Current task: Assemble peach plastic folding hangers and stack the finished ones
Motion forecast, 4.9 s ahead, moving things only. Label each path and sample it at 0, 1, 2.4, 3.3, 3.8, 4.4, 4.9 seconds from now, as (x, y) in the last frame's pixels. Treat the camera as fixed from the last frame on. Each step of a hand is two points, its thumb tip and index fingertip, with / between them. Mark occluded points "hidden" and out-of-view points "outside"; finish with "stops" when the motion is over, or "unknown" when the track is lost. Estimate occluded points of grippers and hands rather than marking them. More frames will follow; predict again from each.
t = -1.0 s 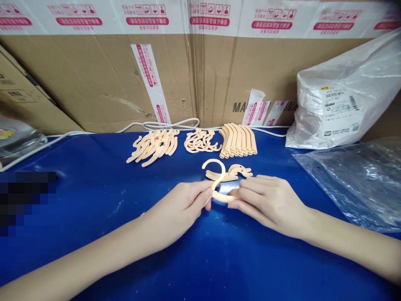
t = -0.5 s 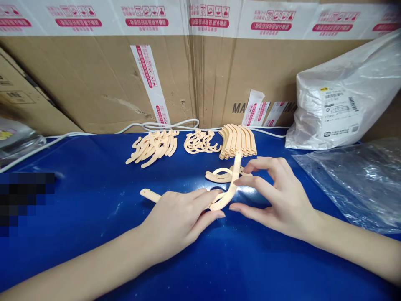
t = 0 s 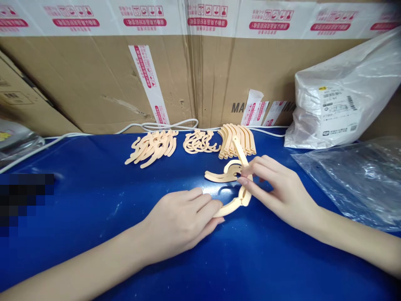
peach folding hanger body with hook: (241, 191) (252, 175) (256, 180) (259, 176) (258, 176) (255, 179) (250, 186)
peach notched hanger end piece: (221, 176) (204, 191) (202, 188) (210, 195) (214, 199) (211, 204) (211, 206)
peach notched hanger end piece: (234, 169) (208, 178) (204, 182) stops
left hand: (222, 218)/(220, 208) (212, 195)/(197, 188) (200, 185)/(200, 185) (211, 201)/(209, 201) (214, 207)/(212, 205) (223, 210)/(203, 206) (218, 210)/(199, 205)
right hand: (243, 181)/(245, 185) (252, 166)/(247, 167) (238, 203)/(236, 196) (239, 203)/(235, 193) (238, 203)/(234, 195) (236, 205)/(231, 196) (235, 212)/(231, 206)

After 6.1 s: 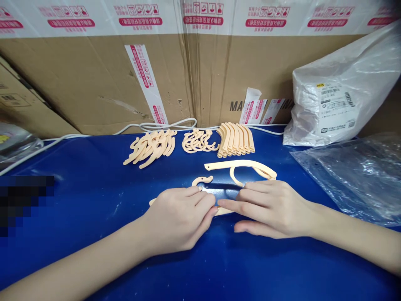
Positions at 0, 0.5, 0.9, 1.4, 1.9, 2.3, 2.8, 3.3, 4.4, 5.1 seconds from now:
peach folding hanger body with hook: (247, 181) (251, 185) (242, 190) (243, 178) (241, 176) (239, 176) (241, 185) (240, 184) (238, 192) (194, 188)
peach notched hanger end piece: (185, 206) (175, 206) (170, 205) (209, 176) (214, 188) (222, 186) (224, 190) (226, 192) (223, 190) (186, 179)
left hand: (215, 208)/(206, 214) (205, 205)/(201, 210) (206, 233)/(201, 235) (190, 202)/(210, 200) (220, 218)/(213, 205) (209, 201)/(210, 200) (213, 207)/(216, 190) (212, 207)/(218, 192) (211, 203)/(202, 209) (193, 178)/(191, 168)
right hand: (235, 228)/(222, 202) (246, 170)/(243, 176) (245, 179)/(228, 175) (249, 169)/(236, 165) (245, 170)/(235, 159) (245, 173)/(234, 163) (242, 170)/(232, 159) (239, 170)/(234, 165) (235, 180)/(231, 177) (221, 186)/(205, 178)

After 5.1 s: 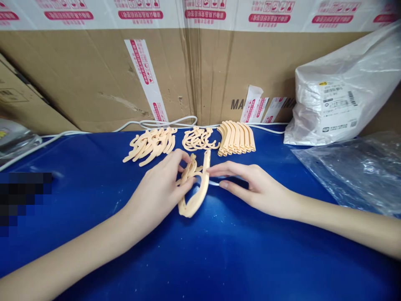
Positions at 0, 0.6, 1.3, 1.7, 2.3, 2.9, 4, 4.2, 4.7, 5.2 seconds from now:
peach folding hanger body with hook: (195, 186) (186, 179) (196, 189) (192, 189) (191, 187) (202, 188) (201, 184) (200, 182) (201, 180) (202, 178)
peach notched hanger end piece: (187, 176) (192, 163) (208, 173) (206, 173) (199, 165) hidden (202, 166) (204, 169) stops
peach notched hanger end piece: (204, 180) (210, 186) (250, 176) (250, 176) (260, 161) (248, 176) (247, 168) (248, 171) (239, 173) (248, 168)
left hand: (194, 176)/(192, 166) (194, 169)/(197, 167) (203, 180)/(206, 182) (198, 178)/(204, 182) (196, 174)/(199, 172) (225, 173)/(226, 178) (222, 195)/(209, 189) (218, 192)/(206, 193) (217, 187)/(209, 190) (221, 185)/(214, 189)
right hand: (222, 184)/(206, 176) (228, 177)/(232, 174) (260, 157)/(251, 162) (222, 181)/(221, 180) (251, 156)/(278, 162) (242, 154)/(236, 165) (245, 177)/(244, 166) (246, 179)/(250, 168) (239, 172)/(233, 170) (243, 171)/(238, 178)

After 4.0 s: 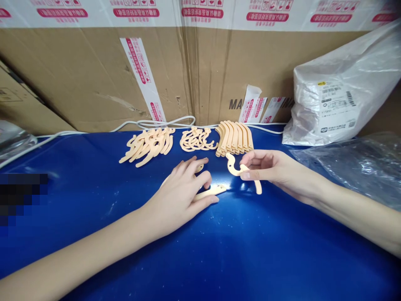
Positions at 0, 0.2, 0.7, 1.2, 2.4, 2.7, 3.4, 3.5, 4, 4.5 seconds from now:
peach notched hanger end piece: (199, 168) (200, 170) (200, 171) (202, 170) (208, 170) (207, 172) (208, 176) (208, 176) (207, 174) (197, 166)
peach notched hanger end piece: (243, 171) (244, 173) (235, 175) (244, 170) (242, 179) (238, 183) (236, 189) (236, 189) (236, 189) (224, 188)
left hand: (218, 197)/(205, 191) (214, 194)/(202, 195) (213, 189)/(205, 192) (216, 187)/(210, 191) (220, 192)/(217, 193) (218, 194)/(217, 192) (216, 196)/(216, 196) (217, 197)/(214, 197) (218, 199)/(208, 200) (197, 185)/(203, 173)
right hand: (241, 180)/(241, 168) (242, 181)/(247, 170) (235, 174)/(229, 172) (240, 173)/(234, 180) (230, 183)/(234, 191) (229, 187)/(238, 192) (229, 191)/(238, 187) (229, 192)/(238, 188) (229, 200)/(237, 193) (237, 208)/(230, 213)

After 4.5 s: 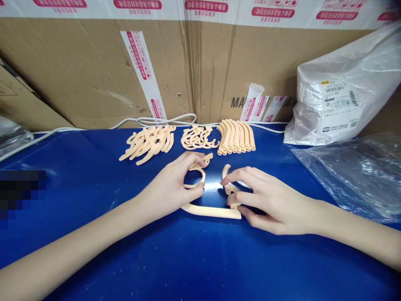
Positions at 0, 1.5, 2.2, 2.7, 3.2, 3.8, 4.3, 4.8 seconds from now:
peach folding hanger body with hook: (199, 189) (207, 194) (211, 201) (221, 203) (220, 183) (222, 187) stops
peach notched hanger end piece: (200, 164) (208, 173) (205, 179) (205, 206) (204, 189) (204, 194) stops
peach notched hanger end piece: (229, 186) (219, 193) (219, 197) (214, 185) (208, 171) (218, 173) stops
left hand: (200, 183)/(207, 171) (208, 185)/(216, 173) (186, 184)/(211, 188) (204, 213)/(219, 175) (208, 202)/(214, 165) (211, 217)/(216, 164) (212, 212)/(217, 163) (209, 208)/(217, 164)
right hand: (242, 207)/(235, 212) (240, 194)/(222, 195) (238, 190)/(232, 190) (231, 221)/(215, 189) (238, 180)/(240, 187) (240, 181)/(246, 194) (239, 182)/(243, 195) (239, 183)/(242, 195)

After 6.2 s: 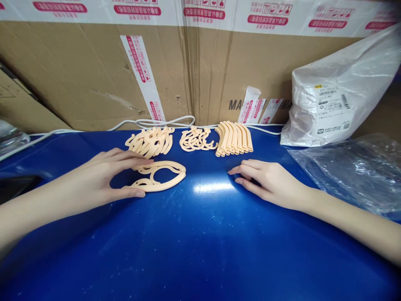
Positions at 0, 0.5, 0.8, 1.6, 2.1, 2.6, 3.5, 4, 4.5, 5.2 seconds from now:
pair of curved peach hanger arms: hidden hidden hidden hidden (250, 137) (250, 137) (252, 136) (259, 129) (238, 190) (233, 197)
left hand: (144, 192)/(154, 164) (146, 186)/(155, 162) (145, 185)/(154, 162) (171, 192)/(182, 167) (214, 198)/(215, 174) (212, 192)/(213, 175) (212, 190)/(214, 174) (212, 191)/(214, 175) (217, 205)/(214, 179) (207, 206)/(208, 197)
right hand: (240, 180)/(230, 176) (240, 180)/(230, 175) (240, 179)/(231, 175) (241, 179)/(232, 176) (251, 144)/(248, 144) unknown

